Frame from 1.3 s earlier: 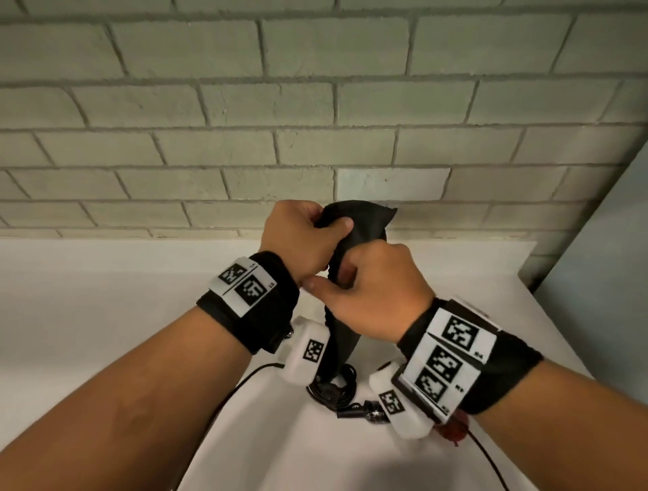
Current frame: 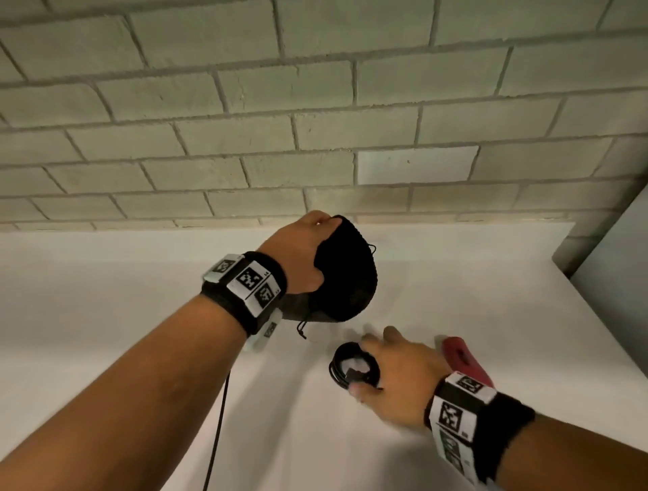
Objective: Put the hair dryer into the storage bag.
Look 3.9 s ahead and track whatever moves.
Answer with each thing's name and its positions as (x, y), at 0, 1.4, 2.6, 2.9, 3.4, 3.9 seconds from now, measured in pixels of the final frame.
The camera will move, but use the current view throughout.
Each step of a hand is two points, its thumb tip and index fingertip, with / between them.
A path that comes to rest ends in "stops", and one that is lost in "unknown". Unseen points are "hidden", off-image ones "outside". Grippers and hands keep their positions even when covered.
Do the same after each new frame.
black drawstring storage bag: (336, 275) (350, 295) (379, 301) (382, 305) (392, 308) (422, 312)
pink hair dryer with coiled black cord: (463, 360) (437, 331) (429, 364) (424, 362) hidden hidden
left hand: (317, 272)/(337, 221) (344, 305)/(364, 266) (372, 373)/(383, 341) (399, 393)/(410, 337) (357, 387)/(364, 384) (381, 324)/(349, 320)
right hand: (348, 381)/(363, 352) (438, 386)/(459, 353) (437, 354)/(432, 354) (425, 341)/(423, 348) (430, 352)/(418, 354) (497, 300)/(492, 303)

